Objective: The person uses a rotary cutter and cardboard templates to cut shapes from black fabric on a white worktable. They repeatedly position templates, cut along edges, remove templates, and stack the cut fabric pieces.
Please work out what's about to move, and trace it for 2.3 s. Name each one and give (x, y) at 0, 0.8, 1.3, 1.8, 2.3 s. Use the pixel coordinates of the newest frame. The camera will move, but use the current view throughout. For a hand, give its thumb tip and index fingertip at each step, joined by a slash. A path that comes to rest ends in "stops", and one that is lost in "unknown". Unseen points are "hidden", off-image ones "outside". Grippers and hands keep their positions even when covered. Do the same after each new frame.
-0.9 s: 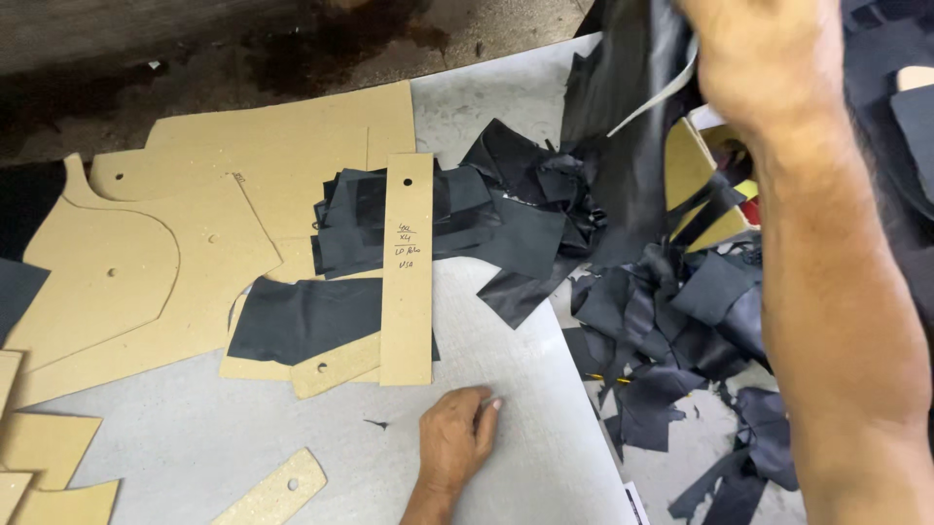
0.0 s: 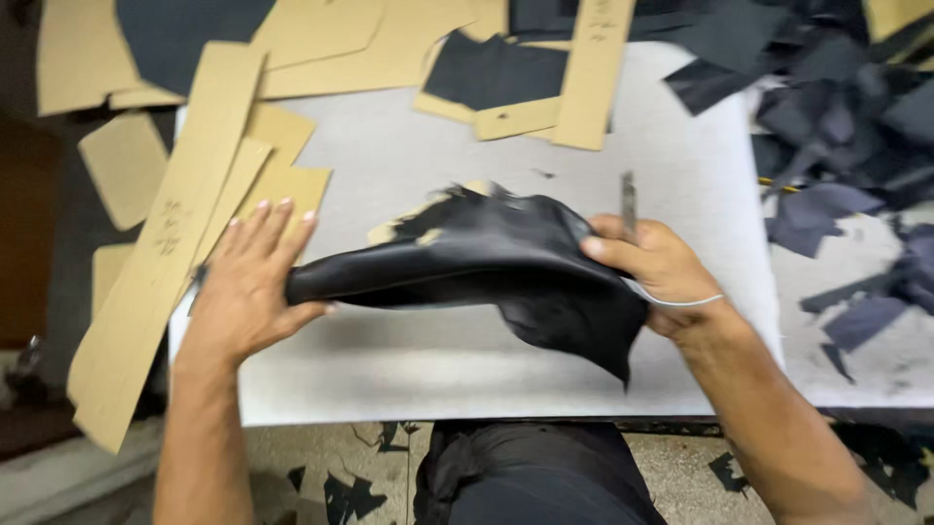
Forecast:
large black leather piece with ragged edge: (474, 262) (465, 303) (464, 323) stops
slim metal cutter: (629, 211) (644, 316) (631, 331) (633, 351) (581, 352)
left hand: (324, 308)/(309, 222) (316, 337)/(311, 344) (399, 356)/(380, 334) (634, 353)/(639, 302) (411, 354)/(385, 306)
right hand: (590, 244)/(572, 236) (620, 324)/(635, 330) (616, 340)/(635, 329) (616, 346)/(630, 340) (576, 352)/(582, 349)

